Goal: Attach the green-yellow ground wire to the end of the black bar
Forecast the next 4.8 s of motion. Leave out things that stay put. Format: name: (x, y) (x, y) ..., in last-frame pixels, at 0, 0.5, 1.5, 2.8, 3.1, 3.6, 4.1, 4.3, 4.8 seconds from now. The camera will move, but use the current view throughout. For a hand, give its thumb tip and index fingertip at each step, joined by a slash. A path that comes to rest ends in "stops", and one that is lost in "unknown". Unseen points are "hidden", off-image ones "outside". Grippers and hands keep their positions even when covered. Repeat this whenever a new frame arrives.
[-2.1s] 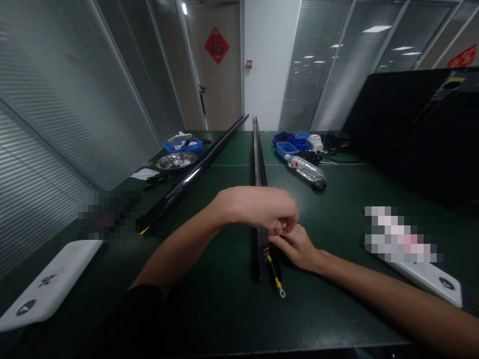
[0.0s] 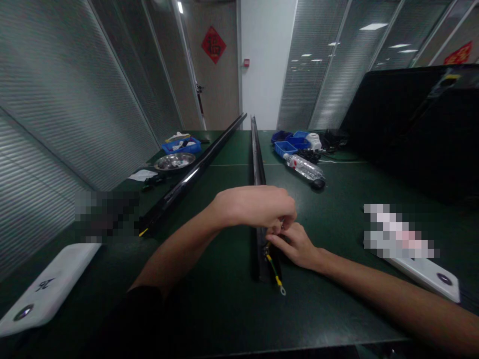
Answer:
left hand: (278, 228)/(281, 233) (278, 228)/(278, 231) (283, 222)/(270, 225) (279, 222)/(279, 222) (282, 221)/(275, 221) (275, 222)/(285, 224) stops

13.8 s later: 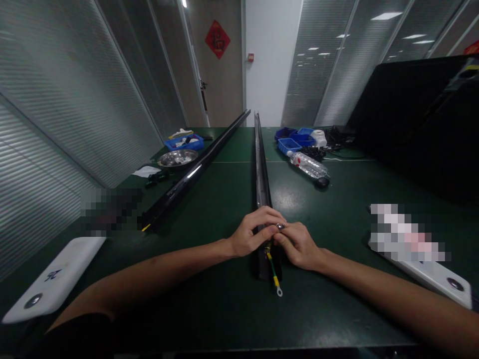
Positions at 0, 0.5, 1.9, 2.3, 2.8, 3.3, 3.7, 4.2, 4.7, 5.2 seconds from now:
green-yellow ground wire with ring terminals: (273, 271) (275, 270) (269, 270) stops
left hand: (278, 229)/(288, 226) (277, 230)/(288, 228) (276, 229)/(288, 228) (279, 233)/(288, 229) (280, 233)/(290, 233) (281, 232)/(289, 234) (281, 232)/(288, 235) (280, 234)/(288, 233) (281, 233)/(285, 235) (282, 238)/(280, 236)

